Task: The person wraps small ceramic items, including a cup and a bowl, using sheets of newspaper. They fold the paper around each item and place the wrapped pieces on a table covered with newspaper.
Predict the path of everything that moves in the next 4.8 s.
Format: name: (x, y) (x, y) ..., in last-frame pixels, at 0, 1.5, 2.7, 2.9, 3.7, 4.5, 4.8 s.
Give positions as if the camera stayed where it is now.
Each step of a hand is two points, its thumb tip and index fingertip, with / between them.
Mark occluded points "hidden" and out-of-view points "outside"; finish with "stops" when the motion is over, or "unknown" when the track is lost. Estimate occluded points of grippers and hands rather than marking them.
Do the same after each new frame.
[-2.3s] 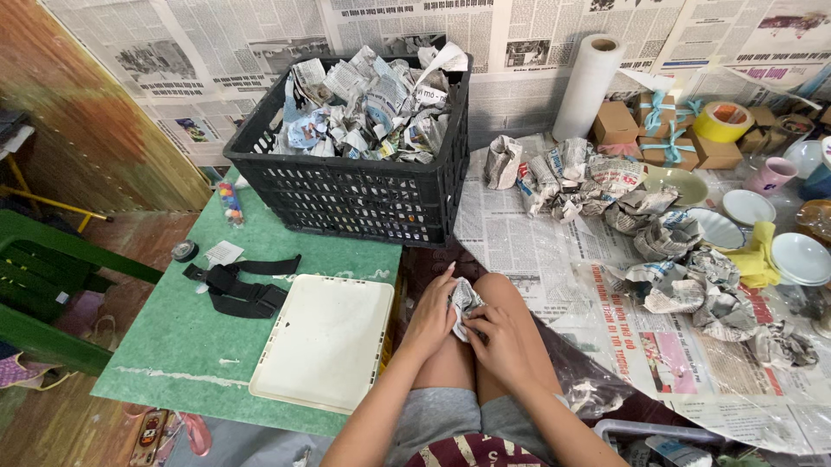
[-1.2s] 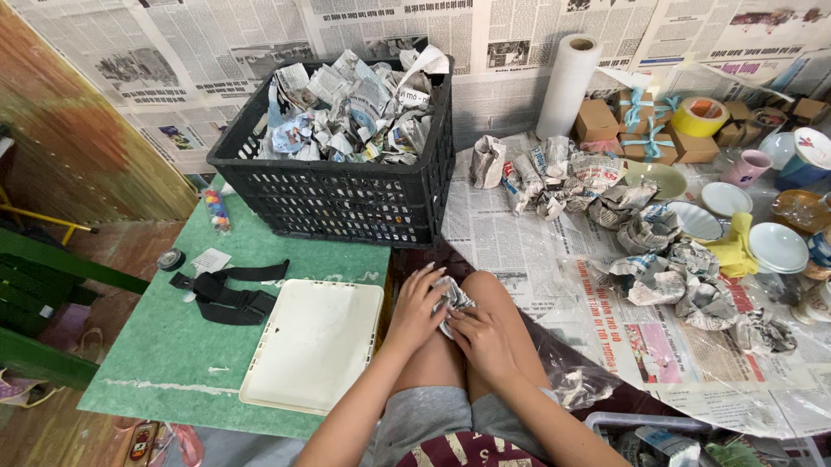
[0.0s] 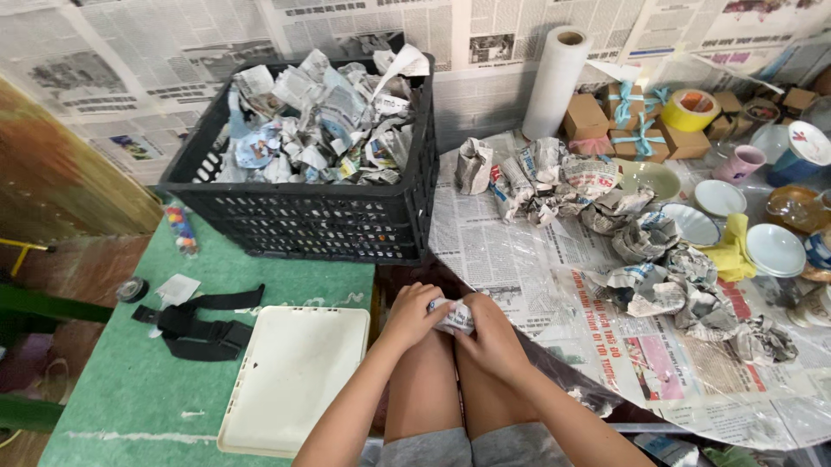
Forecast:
small newspaper-wrapped cup: (452, 314) (705, 280) (649, 267) (642, 261) (665, 279) (663, 289) (655, 289)
crumpled newspaper wrapping: (647, 291) (647, 291) (632, 276) (626, 273) (658, 291) (654, 298) (647, 297)
left hand: (454, 305)/(438, 307) (599, 296)/(593, 292) (629, 277)/(622, 264) (618, 266)/(617, 255) (647, 296)/(647, 275) (639, 290)/(637, 280) (636, 296)/(639, 279)
right hand: (456, 334)/(463, 307) (690, 299)/(721, 295) (633, 291)/(645, 285) (621, 282)/(648, 271) (659, 297)/(674, 283) (650, 305)/(684, 292) (644, 305)/(655, 290)

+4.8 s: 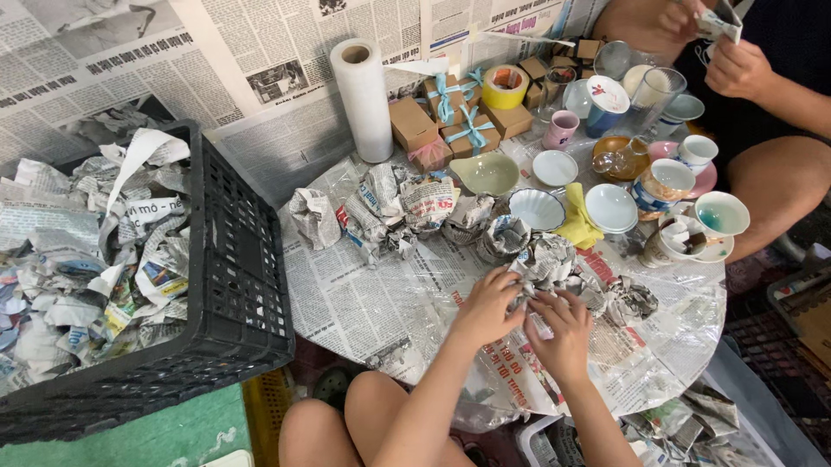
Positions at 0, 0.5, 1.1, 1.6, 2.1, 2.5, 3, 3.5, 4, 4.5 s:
crumpled newspaper wrapping: (528, 309) (525, 307) (552, 266) (548, 279) (545, 290) (540, 293) (546, 289) (534, 298) (536, 288) (528, 278)
left hand: (520, 310)/(518, 289) (507, 304)/(521, 290) (498, 275)/(491, 250) (534, 278)/(525, 278) (543, 323)/(531, 263) (506, 280)/(526, 270) (473, 289)/(453, 288) (487, 289)/(502, 284) (484, 294)/(459, 283) (523, 290)/(497, 278)
right hand: (528, 319)/(533, 302) (526, 317)/(535, 296) (587, 289)/(588, 278) (582, 275)/(567, 264) (586, 281)/(565, 272) (573, 284)/(549, 273) (605, 289)/(591, 278) (574, 297)/(563, 287) (578, 267)/(562, 268) (557, 258)/(566, 256)

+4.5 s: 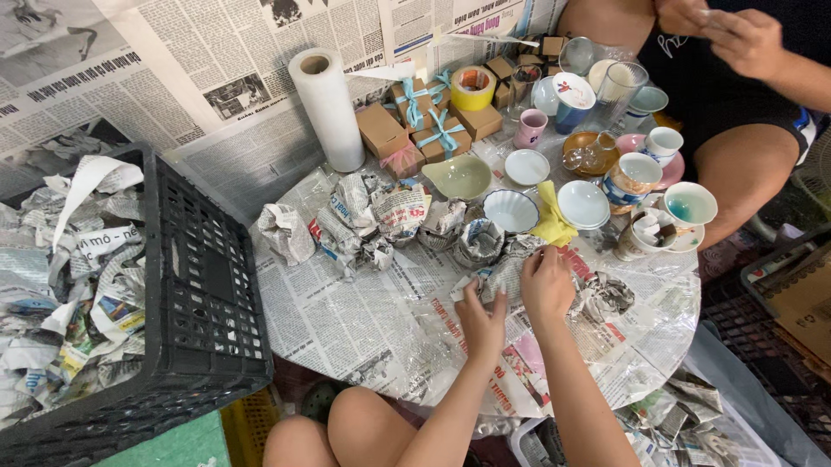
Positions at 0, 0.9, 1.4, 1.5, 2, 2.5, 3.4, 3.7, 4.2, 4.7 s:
fluted ceramic bowl with blue rim: (510, 210) (513, 202) (514, 154) (459, 190) (346, 312) (331, 324) hidden hidden hidden hidden
pile of crumpled newspaper scraps: (68, 292) (68, 292) (68, 292) (68, 292) (68, 292) (68, 292) (38, 294) (12, 302) (39, 290) (3, 300)
left hand: (503, 291)/(477, 279) (455, 313)/(431, 294) (423, 332)/(401, 311) (402, 334)/(393, 311) (320, 367)/(321, 346) (150, 446)/(159, 419) (11, 366)/outside (104, 321)/outside (35, 349)/outside (3, 334)/outside
right hand: (535, 255)/(544, 253) (524, 229)/(522, 222) (543, 192)/(542, 191) (498, 235)/(497, 235) (367, 340)/(367, 332) (343, 333)/(342, 288) (96, 258)/(77, 248) (96, 256)/(71, 240) (131, 302)/(104, 271) (97, 289)/(110, 275)

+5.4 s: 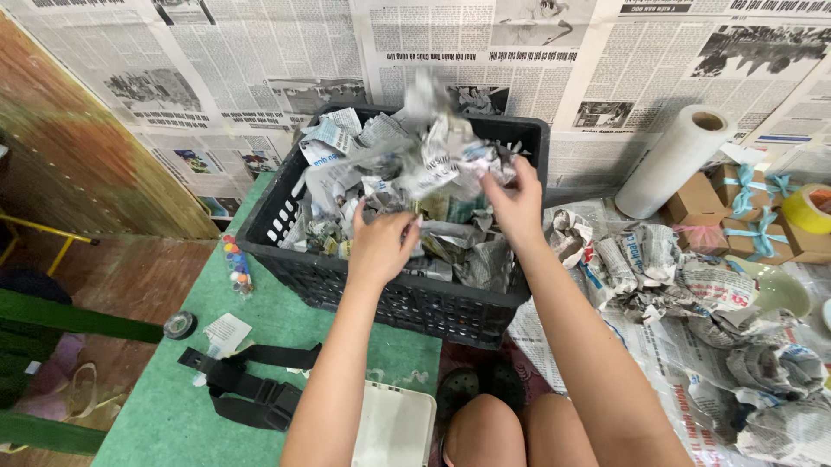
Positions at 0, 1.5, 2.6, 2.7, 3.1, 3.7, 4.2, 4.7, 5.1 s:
fluted ceramic bowl with blue rim: hidden hidden (606, 354) (600, 354) (606, 354) (595, 354) (602, 413) (561, 438) (629, 386)
crumpled newspaper wad: (454, 158) (670, 434) (629, 355) (621, 358) (626, 360) (606, 358) (612, 416) (569, 443) (634, 385)
pile of crumpled newspaper scraps: (396, 197) (418, 201) stops
left hand: (415, 221)/(413, 216) (573, 391)/(532, 349) (570, 333)/(562, 311) (557, 333)/(549, 314) (573, 348)/(565, 330) (578, 343)/(561, 329) (585, 393)/(558, 356) (543, 402)/(532, 381) (531, 355)/(518, 315)
right hand: (480, 177)/(494, 160) (641, 377)/(651, 373) (595, 358)/(607, 339) (588, 367)/(594, 345) (594, 353)/(612, 328) (602, 377)/(592, 350) (597, 396)/(591, 374) (556, 417)/(562, 384) (627, 379)/(662, 371)

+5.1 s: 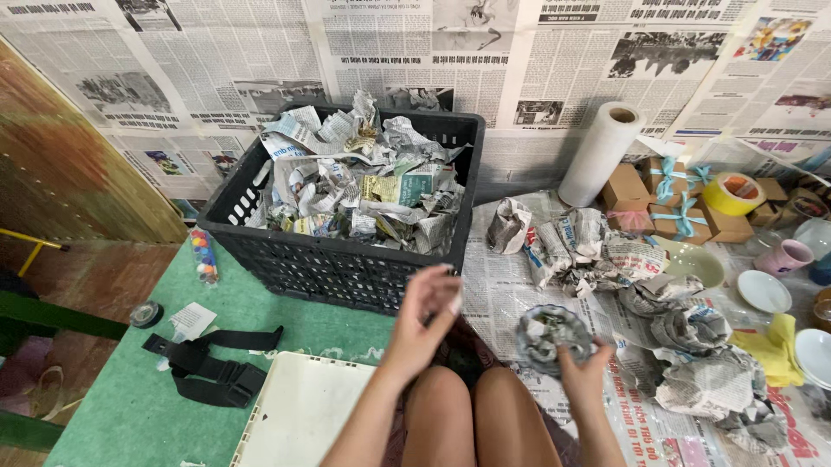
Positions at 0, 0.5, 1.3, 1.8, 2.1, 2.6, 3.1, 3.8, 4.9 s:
newspaper sheet with blue headline and photo: hidden hidden hidden hidden (394, 164) (402, 148) (422, 170) (431, 164) (447, 253)
newspaper sheet with blue headline and text columns: hidden hidden hidden hidden hidden hidden (315, 155) (316, 180) (313, 189)
pile of crumpled newspaper scraps: (361, 179) (351, 178) (355, 182) (347, 185) (336, 174) (376, 156) stops
left hand: (456, 305)/(446, 273) (400, 258)/(389, 240) (337, 223)/(338, 211) (364, 204)/(350, 179) (373, 216)/(356, 172) (375, 171)/(364, 157) (315, 174)/(317, 177) (277, 193)/(282, 182) (382, 253)/(379, 244)
right hand: (560, 343)/(590, 334) (566, 337)/(586, 336) (441, 248)/(441, 241) (393, 208)/(388, 190) (406, 143)/(407, 134) (444, 118)/(423, 135) (449, 155)/(452, 148) (456, 181)/(464, 184) (509, 205)/(502, 210)

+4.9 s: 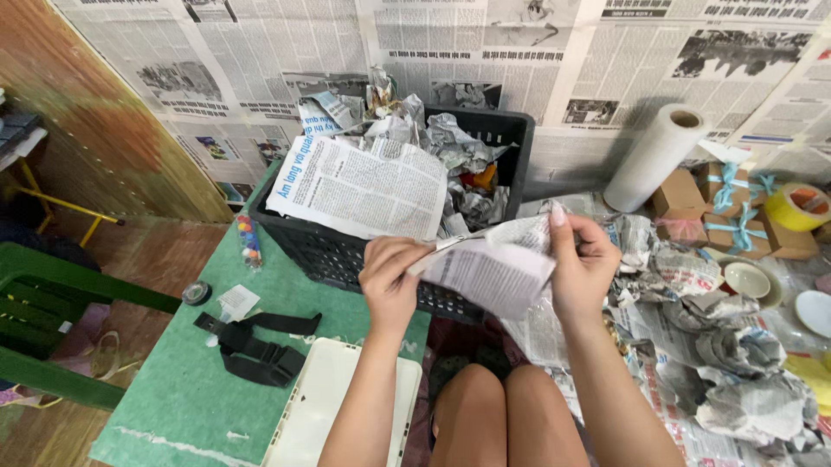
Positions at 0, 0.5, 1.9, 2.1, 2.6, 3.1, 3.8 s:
newspaper sheet with blue headline and photo: (491, 266) (538, 312) (514, 435) (508, 428) (512, 424) (512, 427) (505, 427)
left hand: (425, 261)/(424, 252) (449, 374)/(454, 367) outside/(536, 416) outside/(536, 412) outside/(541, 414) outside/(540, 412) outside/(557, 431)
right hand: (559, 221)/(551, 224) (641, 302)/(617, 281) (598, 387)/(653, 368) (596, 344)/(619, 338) (592, 359)/(606, 344) (596, 351)/(624, 325) (605, 346)/(622, 333)

